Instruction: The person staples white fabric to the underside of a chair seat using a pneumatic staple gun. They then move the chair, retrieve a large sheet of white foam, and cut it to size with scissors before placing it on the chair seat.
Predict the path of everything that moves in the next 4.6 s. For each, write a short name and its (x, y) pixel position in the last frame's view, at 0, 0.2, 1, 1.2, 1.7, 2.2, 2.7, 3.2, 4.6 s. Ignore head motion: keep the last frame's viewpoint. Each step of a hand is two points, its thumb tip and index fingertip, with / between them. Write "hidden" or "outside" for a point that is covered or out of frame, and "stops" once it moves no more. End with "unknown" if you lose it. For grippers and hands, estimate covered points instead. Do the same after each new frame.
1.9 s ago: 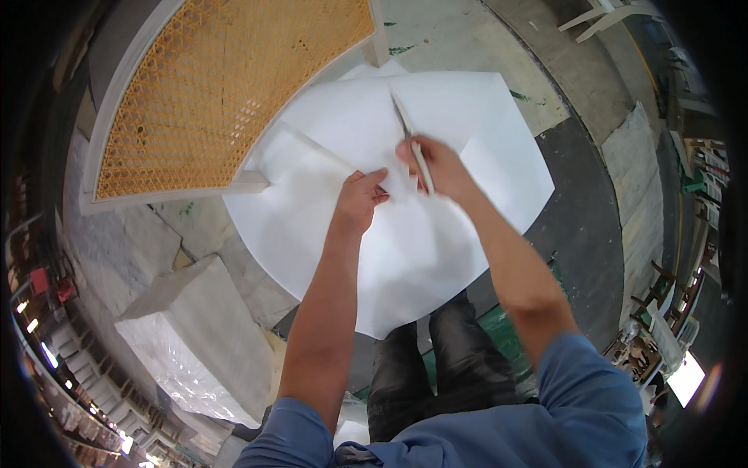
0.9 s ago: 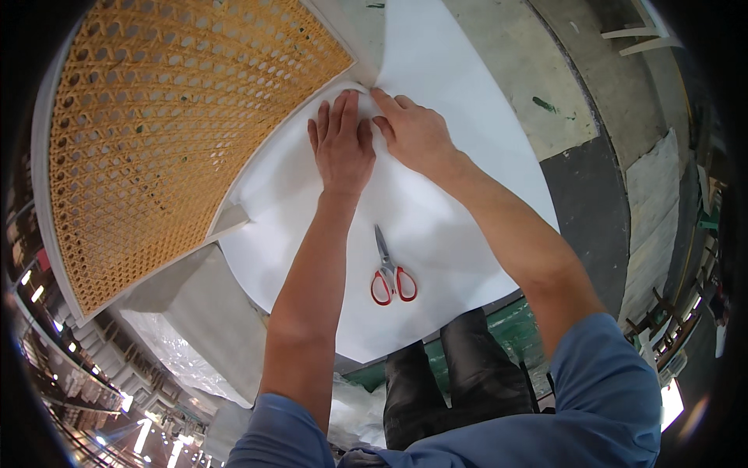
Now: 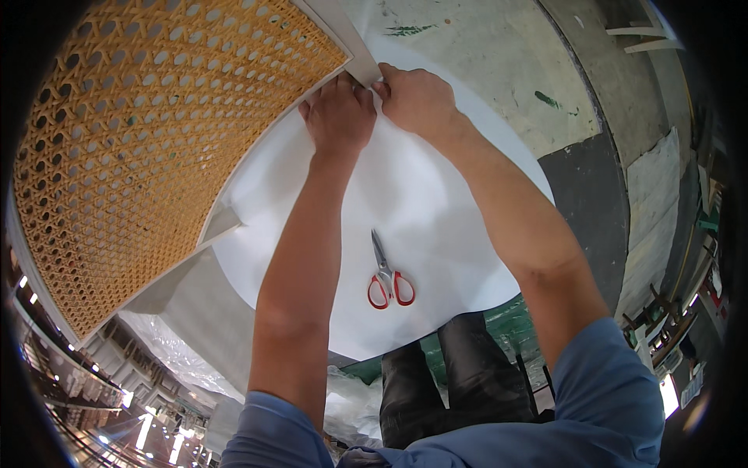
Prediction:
red-handled scissors: (386, 274) (386, 274) (386, 274) (386, 274) (383, 266) (385, 256) (418, 335) (466, 460) (478, 465)
smooth white foam sheet: (392, 205) (386, 202) (362, 216) stops
left hand: (361, 86)/(349, 75) (364, 83)/(353, 75) (322, 252)/(297, 231) (335, 300)/(305, 287) (339, 332)/(312, 327) (411, 348)/(398, 327) (439, 435)/(432, 429) (467, 465)/(460, 454) (471, 467)/(479, 459)
right hand: (383, 87)/(388, 77) (380, 83)/(380, 70) (402, 187)/(386, 155) (427, 225)/(418, 196) (381, 284)/(397, 241) (386, 274)/(396, 218) (440, 339)/(423, 318) (475, 454)/(463, 449) (358, 446)/(353, 441)

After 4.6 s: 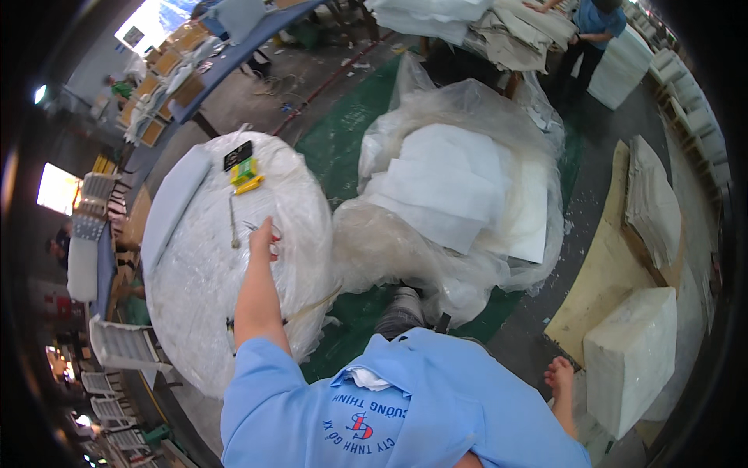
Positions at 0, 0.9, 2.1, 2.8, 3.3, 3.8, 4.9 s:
red-handled scissors: (259, 232) (272, 222) (272, 222) hidden hidden hidden hidden
fluffy white batting sheet: (427, 199) (427, 199) (485, 248) (505, 356) (442, 404) (427, 464) outside
left hand: (271, 213)/(266, 231) (394, 189)/(394, 198) (474, 274)/(486, 246) (493, 279)/(504, 283) (504, 374)/(508, 387) outside outside
right hand: (555, 358)/(557, 356) (482, 405)/(487, 411) (516, 268)/(519, 249) (499, 438)/(510, 435) outside outside outside

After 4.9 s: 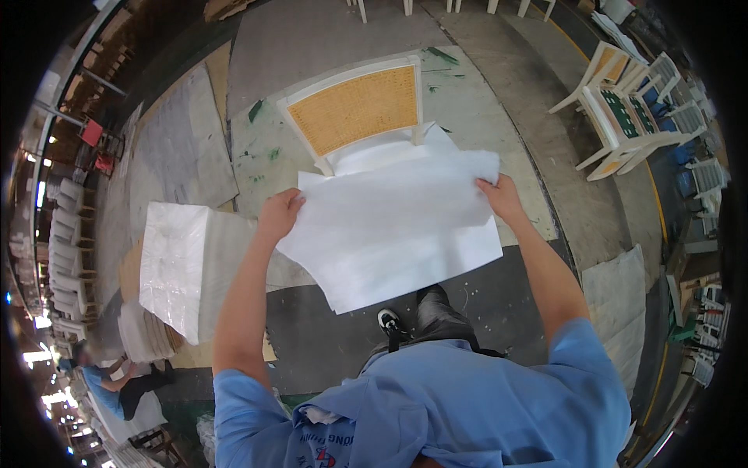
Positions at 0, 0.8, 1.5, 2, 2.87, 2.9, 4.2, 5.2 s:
fluffy white batting sheet: (389, 213) (386, 240) (379, 236) (389, 222) (396, 227) (395, 228) (400, 224) (389, 227)
left hand: (301, 198)/(299, 193) (307, 259)/(301, 260) (306, 211)/(291, 212) (306, 225)/(302, 218) (347, 264)/(344, 269) (347, 265)/(344, 270) (340, 294)/(340, 291) (301, 184)/(300, 183)
right hand: (476, 180)/(477, 178) (461, 195)/(465, 192) (417, 153)/(429, 150) (471, 170)/(472, 164) (464, 220)/(469, 220) (463, 222)/(468, 222) (479, 245)/(481, 242) (433, 139)/(437, 138)

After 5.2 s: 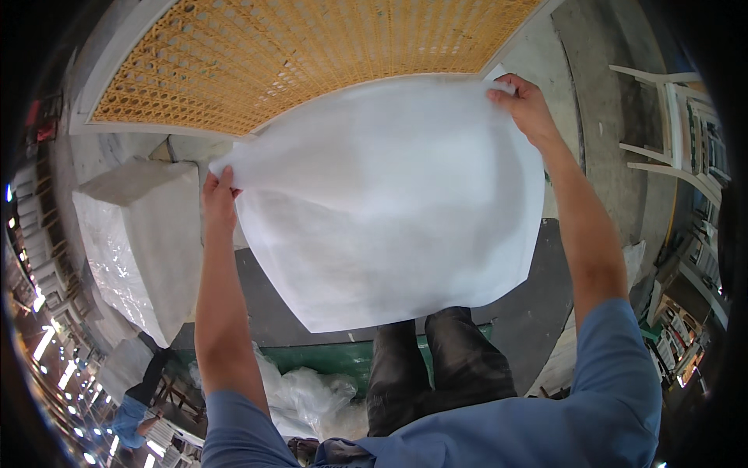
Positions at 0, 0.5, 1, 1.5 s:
left hand: (232, 160)/(231, 155) (245, 200)/(256, 198) (295, 267)/(297, 260) (319, 305)/(318, 298)
right hand: (489, 92)/(493, 87) (515, 129)/(518, 119) (514, 187)/(520, 184) (506, 261)/(507, 253)

